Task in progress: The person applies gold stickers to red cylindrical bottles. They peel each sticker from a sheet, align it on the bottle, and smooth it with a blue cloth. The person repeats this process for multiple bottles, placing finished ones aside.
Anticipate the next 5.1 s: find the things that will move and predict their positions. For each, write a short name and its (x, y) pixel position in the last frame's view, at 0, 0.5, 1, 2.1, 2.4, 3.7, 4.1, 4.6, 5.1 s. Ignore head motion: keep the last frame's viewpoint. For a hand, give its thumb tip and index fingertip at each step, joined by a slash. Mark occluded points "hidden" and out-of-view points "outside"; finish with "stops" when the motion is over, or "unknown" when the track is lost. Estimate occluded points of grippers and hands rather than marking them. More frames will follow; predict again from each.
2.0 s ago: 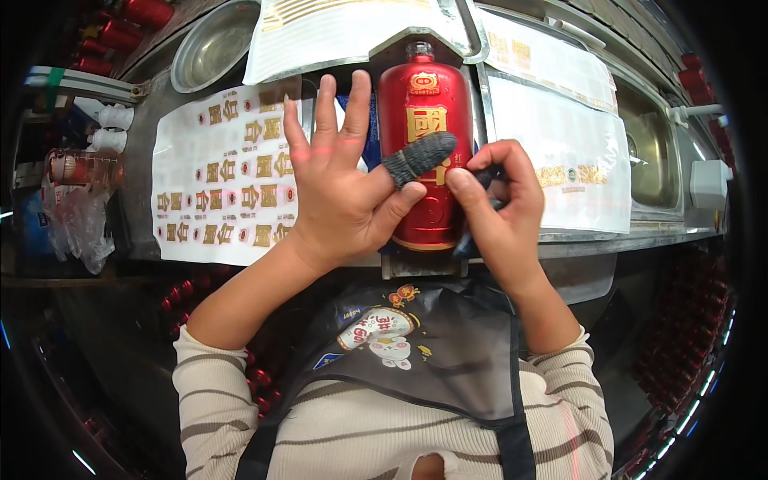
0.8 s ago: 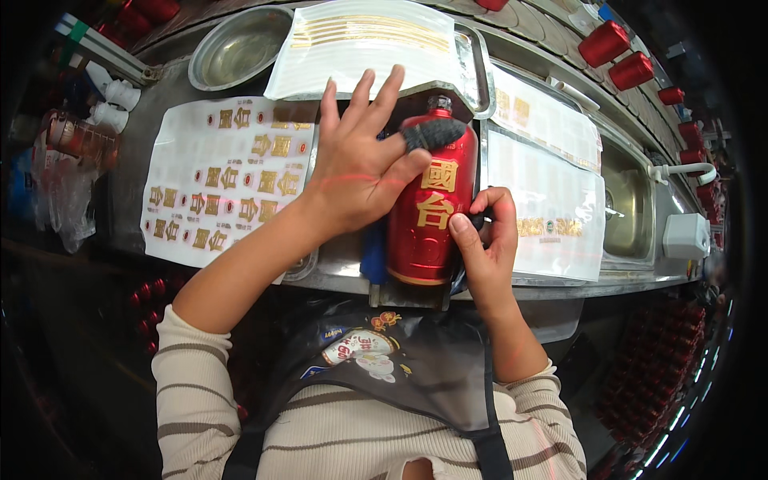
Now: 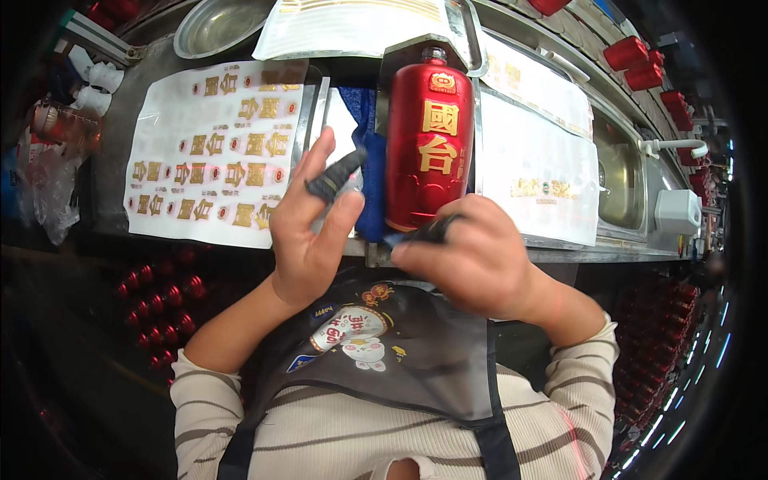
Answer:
dark blue scraper: (414, 239) (490, 178) (572, 219) (513, 247) (485, 260) (474, 255) (472, 254) (474, 254) (472, 262)
wide gold sticker with green emblem: (544, 188) (544, 188) (541, 187) (444, 232) (426, 195) stops
left hand: (357, 200)/(355, 160) (439, 168)/(406, 136) (434, 167)/(391, 112) (394, 254)/(396, 174) (364, 181)/(355, 169) (401, 178)/(390, 133) (410, 190)/(396, 140) (403, 185)/(389, 138) (412, 216)/(392, 150)
right hand: (423, 255)/(413, 241) (485, 161)/(498, 147) (567, 187)/(594, 178) (514, 231)/(521, 227) (479, 203)/(482, 201) (466, 190)/(474, 160) (449, 192)/(469, 158) (453, 192)/(467, 157) (443, 213)/(464, 160)

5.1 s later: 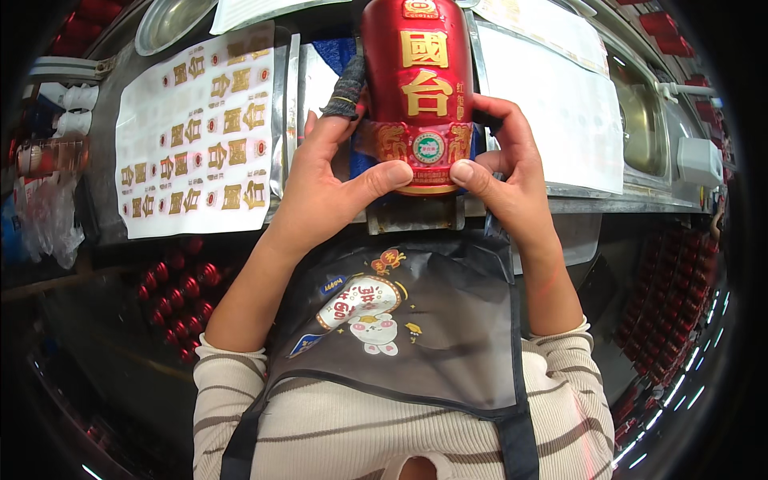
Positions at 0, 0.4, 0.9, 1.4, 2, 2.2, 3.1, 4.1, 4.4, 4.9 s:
dark blue scraper: (490, 221) (501, 210) (492, 221) (438, 167) (487, 155) (489, 160) (518, 151) (489, 158) (489, 157) (431, 197)
wide gold sticker with green emblem: (427, 149) (436, 144) (440, 145) (408, 139) (424, 148) (426, 148) (433, 141) (454, 140) (451, 140) (449, 144)
left hand: (412, 173)/(382, 100) (377, 140)/(370, 96) (405, 167)/(382, 101) (394, 164)/(376, 107) (430, 140)/(401, 106) (432, 143)/(398, 109) (424, 187)/(388, 95) (439, 135)/(408, 86) (446, 138)/(410, 79) (384, 133)/(366, 64)
right hand: (450, 166)/(469, 102) (481, 145)/(472, 103) (461, 157)/(474, 101) (421, 162)/(429, 131) (481, 146)/(500, 126) (484, 150)/(506, 128) (512, 135)/(526, 113) (477, 151)/(500, 129) (477, 154)/(501, 136) (444, 202)/(431, 178)

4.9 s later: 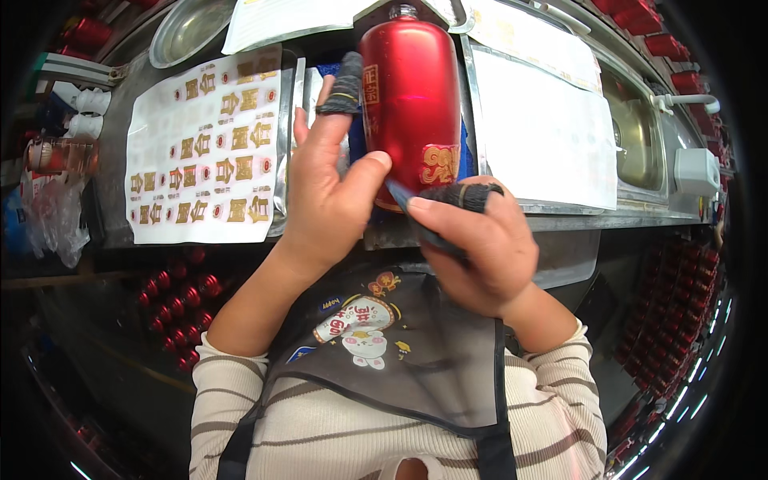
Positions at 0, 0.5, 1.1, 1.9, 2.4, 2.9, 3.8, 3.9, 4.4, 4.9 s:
dark blue scraper: (422, 214) (471, 207) (483, 173) (476, 222) (458, 218) (514, 168) (487, 187) (492, 165) (452, 193) (450, 191)
wide gold sticker with green emblem: (442, 164) (444, 164) (428, 168) (402, 167) (401, 165) (409, 166) (394, 165) (396, 167) (421, 161) (410, 163)
left hand: (380, 154)/(366, 88) (399, 212)/(444, 131) (409, 207)/(372, 115) (415, 200)/(365, 113) (408, 165)/(369, 113) (427, 205)/(372, 111) (413, 203)/(369, 122) (415, 207)/(373, 126) (402, 204)/(415, 159) (412, 200)/(393, 119)
right hand: (437, 219)/(421, 195) (477, 216)/(476, 204) (468, 177)/(490, 156) (464, 153)/(462, 151) (440, 156)/(461, 138) (527, 152)/(526, 131) (479, 165)/(494, 151) (489, 144)/(503, 133) (456, 221)/(442, 206) (453, 215)/(445, 202)

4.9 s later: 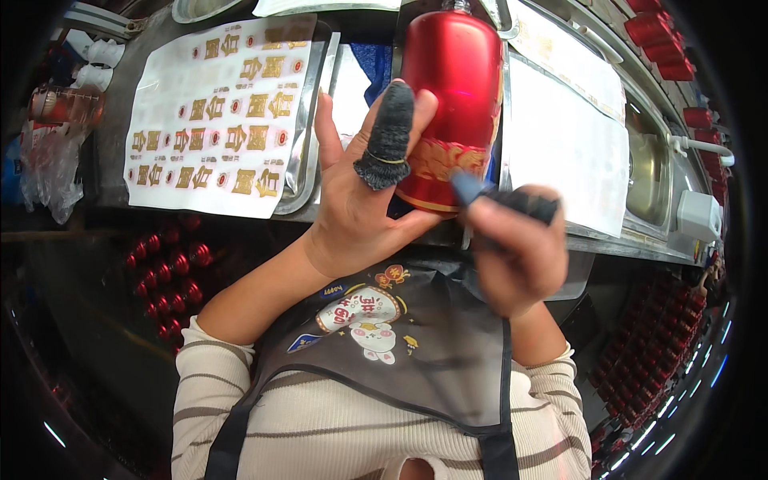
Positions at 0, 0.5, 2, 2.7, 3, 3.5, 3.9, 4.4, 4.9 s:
red bottle with gold characters: (450, 108) (452, 103) (447, 109) (473, 98) (339, 192) (225, 236) hidden hidden hidden
dark blue scraper: (478, 196) (438, 181) (505, 270) hidden hidden hidden (548, 239) (514, 215) (518, 218)
wide gold sticker with green emblem: (439, 160) (464, 156) (415, 165) (463, 125) (388, 266) hidden hidden hidden hidden
left hand: (434, 198)/(433, 113) (448, 183)/(433, 94) (411, 228)/(400, 170) (475, 5)/outside (224, 133)/(238, 125) (227, 235)/(221, 242) (230, 240)/(223, 233) (199, 216)/(195, 204) (404, 172)/(400, 139)
right hand: (475, 220)/(474, 206) (447, 227)/(429, 198) (506, 216)/(497, 184) (451, 181)/(510, 98) (391, 269)/(394, 146) (451, 215)/(401, 152) (563, 198)/(543, 164) (511, 181)/(527, 167) (521, 182)/(529, 184)

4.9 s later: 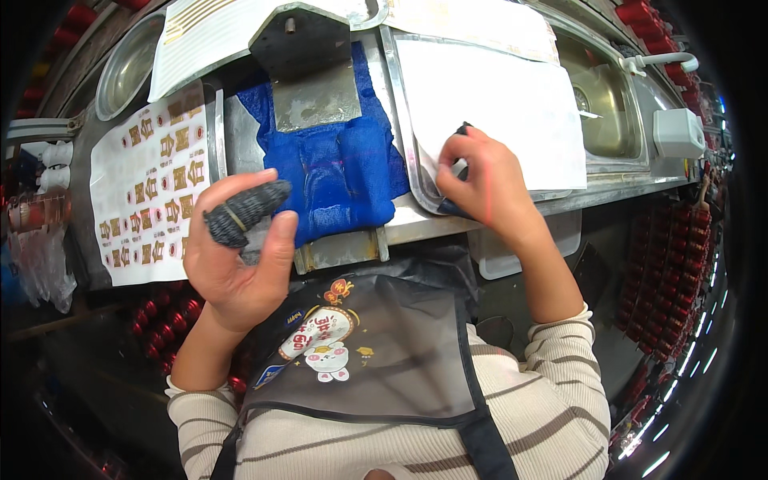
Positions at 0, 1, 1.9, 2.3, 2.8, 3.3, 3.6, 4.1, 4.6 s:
plain red bottle: hidden hidden hidden hidden outside outside outside outside (304, 177)
dark blue scraper: (452, 205) (708, 248) (589, 227) (568, 166) outside outside outside outside (409, 150)
white sticker backing sheet: (492, 118) (671, 159) hidden hidden hidden hidden hidden hidden hidden
left hand: (286, 213)/(268, 187) (256, 192)/(250, 165) (212, 179)/(209, 155) (114, 61)/(112, 62) (153, 36)/(152, 27) (118, 117)/(117, 111) (107, 78)/(105, 80) outside (363, 163)/(304, 125)

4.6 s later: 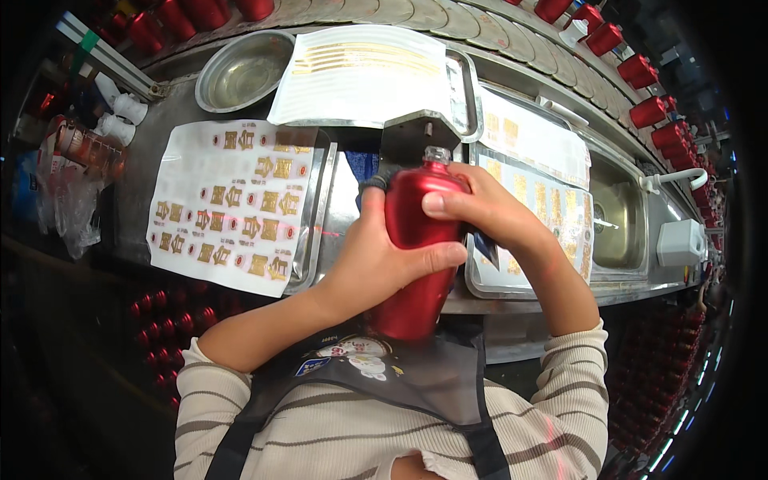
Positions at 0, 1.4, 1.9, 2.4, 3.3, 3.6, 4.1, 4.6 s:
plain red bottle: (418, 246) (422, 214) stops
dark blue scraper: (485, 246) (517, 251) (517, 106) (525, 320) (478, 338) stops
thin gold sticker strip: hidden (364, 53) (475, 56) (447, 273) (433, 285) (434, 285) (434, 286) (431, 279)
left hand: (457, 247)/(404, 202) (299, 54)/(268, 39) (494, 34)/(496, 11) (397, 280)/(392, 224) (394, 283)/(384, 244) (398, 281)/(389, 242) (398, 281)/(390, 241) (378, 276)/(360, 231)
right hand: (426, 201)/(416, 191) (506, 190)/(491, 181) (480, 65)/(461, 46) (492, 271)/(492, 268) (468, 287)/(471, 293) (467, 288)/(472, 293) unknown

